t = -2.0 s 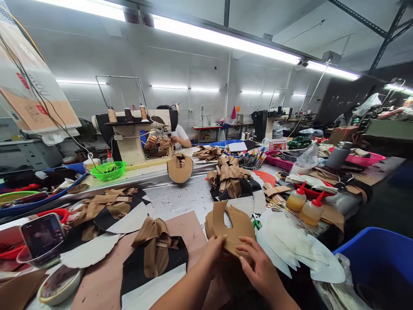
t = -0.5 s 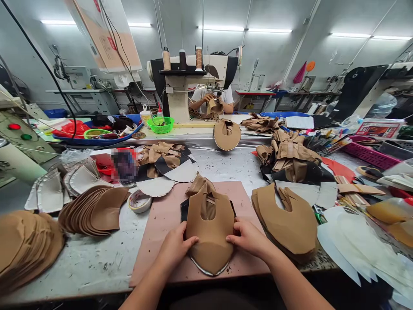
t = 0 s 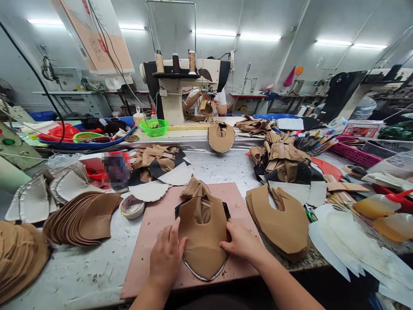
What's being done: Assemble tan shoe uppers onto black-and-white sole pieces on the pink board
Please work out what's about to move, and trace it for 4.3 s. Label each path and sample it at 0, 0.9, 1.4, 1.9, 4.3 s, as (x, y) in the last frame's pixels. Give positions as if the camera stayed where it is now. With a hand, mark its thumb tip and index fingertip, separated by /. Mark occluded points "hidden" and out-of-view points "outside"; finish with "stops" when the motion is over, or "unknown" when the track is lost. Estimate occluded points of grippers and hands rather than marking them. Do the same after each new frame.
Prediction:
tan U-shaped shoe upper: (204, 242) (191, 233) (187, 232) (191, 224) (195, 221)
black-and-white shoe piece with tan straps: (203, 209) (202, 207) (204, 209) (211, 210) (194, 205)
left hand: (185, 236)/(185, 221) (225, 253)/(228, 223) (230, 260)/(229, 234) (219, 262)/(227, 247) (196, 241)/(203, 228)
right hand: (224, 243)/(220, 234) (223, 211)/(215, 208) (224, 214)/(219, 214) (233, 219)/(231, 220) (206, 212)/(201, 209)

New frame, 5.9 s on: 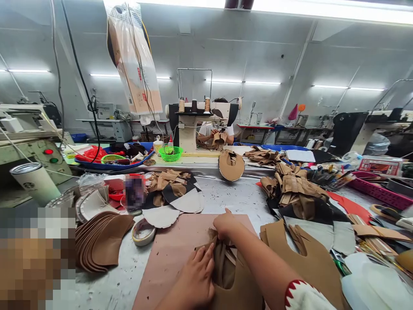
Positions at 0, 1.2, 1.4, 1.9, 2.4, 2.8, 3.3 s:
tan U-shaped shoe upper: (237, 288) (229, 261) (228, 269) (240, 273) (229, 278) (228, 303) (237, 300)
black-and-white shoe piece with tan straps: (224, 265) (229, 265) (228, 273) (240, 276) (221, 228) (221, 250) (218, 248)
left hand: (208, 284)/(215, 258) (185, 292)/(211, 249) (207, 282)/(215, 256) (215, 277)/(219, 256) (196, 250)/(213, 247) (208, 277)/(225, 270) (228, 293)/(236, 272)
right hand: (221, 240)/(218, 233) (254, 253)/(241, 244) (262, 272)/(240, 249) (278, 279)/(251, 255) (263, 253)/(250, 252) (256, 288)/(237, 277) (252, 279)/(234, 265)

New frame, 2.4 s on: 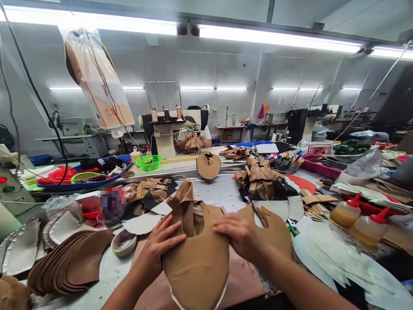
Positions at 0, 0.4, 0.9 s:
tan U-shaped shoe upper: (197, 258) (205, 284) (214, 281)
black-and-white shoe piece with tan straps: (191, 220) (198, 242) (197, 241)
left hand: (172, 244)/(185, 238) (188, 267)/(202, 257) (207, 277)/(212, 258)
right hand: (222, 231)/(213, 233) (228, 265)/(213, 261) (226, 260)/(212, 253)

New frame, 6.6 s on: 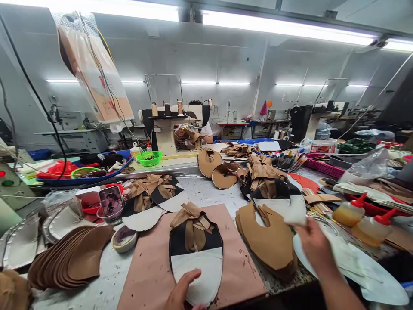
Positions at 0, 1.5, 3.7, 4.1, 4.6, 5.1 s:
black-and-white shoe piece with tan straps: (196, 251) (184, 222) stops
white toe reinforcement sheet: (294, 212) (199, 278) hidden hidden hidden hidden
tan U-shaped shoe upper: (268, 238) (268, 238) (204, 263) (200, 262) (197, 262) (199, 265)
left hand: (200, 301)/(201, 272) (182, 273)/(182, 262) (185, 270)/(193, 271) (187, 256)/(186, 243) (183, 262)/(184, 248) (178, 261)/(177, 247)
right hand: (293, 223)/(287, 222) (217, 264)/(214, 254) (224, 257)/(212, 255) (214, 246)/(214, 256) (216, 252)/(224, 261) (219, 251)/(226, 256)

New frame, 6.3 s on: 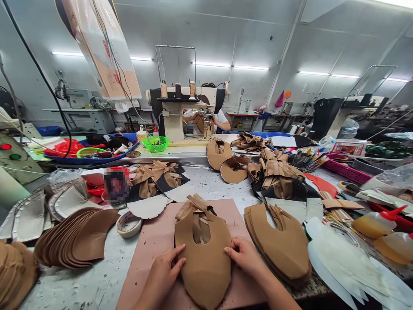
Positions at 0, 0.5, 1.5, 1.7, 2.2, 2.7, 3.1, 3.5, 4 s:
black-and-white shoe piece with tan straps: (201, 227) (201, 227) (201, 227) (201, 227) (201, 227) (204, 227) (204, 221) (205, 215) (207, 213)
tan U-shaped shoe upper: (205, 262) (206, 263) (206, 260) (207, 260) (199, 253) (190, 259) (189, 258) (187, 253) (187, 251)
left hand: (181, 258)/(187, 246) (183, 256)/(187, 248) (183, 253)/(189, 249) (184, 254)/(190, 250) (216, 267)/(219, 246) (221, 299)/(223, 272) (233, 289)/(226, 243) (226, 265)/(224, 235) (227, 253)/(224, 233)
right hand: (227, 248)/(235, 253) (228, 247)/(235, 254) (227, 246)/(235, 255) (228, 247)/(234, 255) (226, 247)/(222, 230) (223, 231)/(220, 227) (223, 231)/(220, 229) (225, 233)/(225, 235) (227, 234)/(225, 236)

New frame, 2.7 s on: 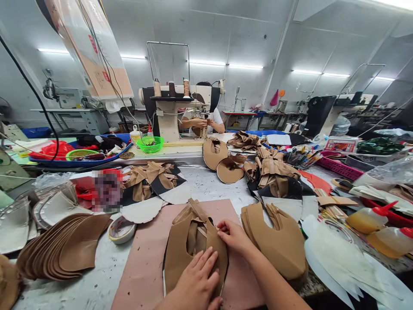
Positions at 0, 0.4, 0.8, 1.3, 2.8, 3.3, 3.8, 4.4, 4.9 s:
black-and-white shoe piece with tan straps: (197, 234) (198, 232) (198, 227) (199, 226) (201, 225) (201, 226) (199, 227) (191, 246) (189, 248)
tan U-shaped shoe upper: (186, 265) (185, 263) (183, 259) (183, 256) (182, 258) (183, 260) (183, 258) (199, 271) (199, 278)
left hand: (219, 306)/(220, 277) (230, 295)/(223, 246) (224, 269)/(220, 238) (224, 257)/(221, 235) (208, 255)/(216, 244) (208, 254)/(216, 244) (209, 255)/(215, 248) (185, 286)/(184, 253) (189, 293)/(184, 252)
right hand: (220, 233)/(217, 230) (220, 234)/(216, 231) (222, 235)/(222, 238) (224, 237)/(222, 239) (215, 240)/(208, 225) (221, 234)/(217, 231) (216, 234)/(212, 227) (181, 227)/(181, 228) (183, 235)/(182, 229)

